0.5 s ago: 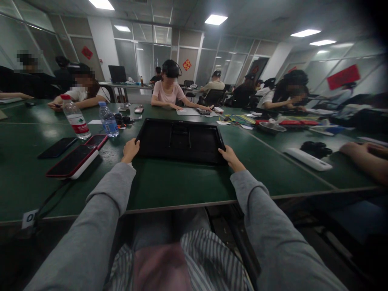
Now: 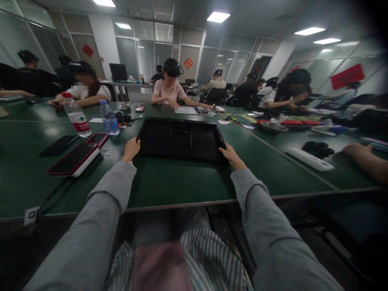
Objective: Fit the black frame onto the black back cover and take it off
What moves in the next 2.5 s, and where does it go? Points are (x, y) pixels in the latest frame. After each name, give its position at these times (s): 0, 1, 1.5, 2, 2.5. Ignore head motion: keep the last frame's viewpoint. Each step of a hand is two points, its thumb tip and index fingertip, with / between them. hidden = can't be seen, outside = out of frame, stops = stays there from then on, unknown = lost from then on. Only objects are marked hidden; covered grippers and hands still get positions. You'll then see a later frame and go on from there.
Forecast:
black rectangular frame: (181, 138) (182, 140) (196, 136) (244, 136) (241, 123)
black back cover: (181, 139) (182, 140) (196, 137) (243, 138) (246, 139)
right hand: (216, 145)/(216, 141) (218, 145)/(218, 140) (225, 142)/(226, 136) (255, 157)/(271, 156) (243, 140)/(257, 128)

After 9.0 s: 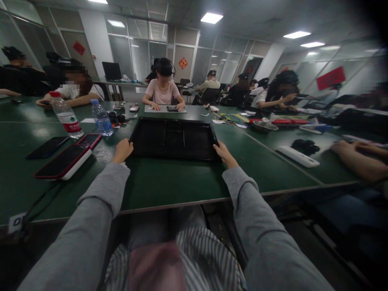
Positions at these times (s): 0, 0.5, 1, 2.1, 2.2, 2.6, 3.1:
black rectangular frame: (174, 138) (174, 138) (175, 140) (236, 136) (238, 136) (243, 130) (221, 121)
black back cover: (174, 139) (174, 139) (175, 141) (236, 137) stops
left hand: (132, 143)/(131, 142) (133, 140)/(132, 144) (132, 141)/(131, 144) (124, 140)/(130, 142) (125, 141)/(130, 142) (125, 141)/(131, 142) (127, 138)/(127, 132)

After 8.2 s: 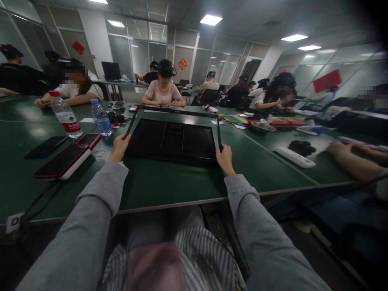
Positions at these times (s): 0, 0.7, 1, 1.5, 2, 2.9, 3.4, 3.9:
left hand: (131, 136)/(130, 138) (130, 141)/(130, 144) (131, 142)/(130, 144) (128, 142)/(127, 144) (128, 143)/(128, 145) (129, 143)/(127, 143) (129, 142)/(126, 143) (121, 139)/(118, 136)
right hand: (216, 147)/(216, 145) (212, 147)/(210, 142) (214, 150)/(213, 145) (209, 145)/(208, 140) stops

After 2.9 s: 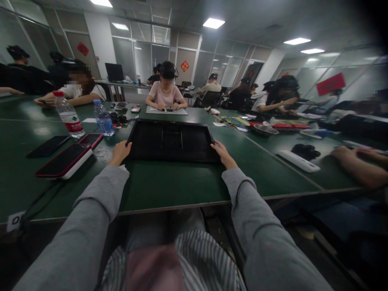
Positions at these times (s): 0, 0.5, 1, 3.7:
black rectangular frame: (172, 140) (173, 142) hidden (168, 126)
black back cover: (172, 141) (173, 143) hidden (246, 141)
left hand: (130, 143)/(129, 144) (131, 143)/(127, 143) (122, 139)/(120, 137) (110, 124)/(116, 135)

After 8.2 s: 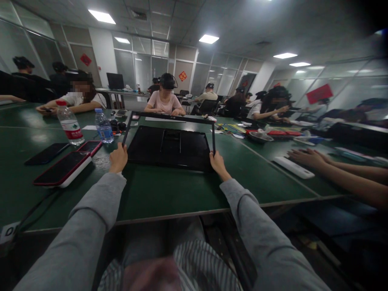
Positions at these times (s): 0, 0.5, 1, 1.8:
left hand: (126, 147)/(123, 146) (127, 148)/(124, 148) (129, 150)/(127, 152) (129, 149)/(128, 153)

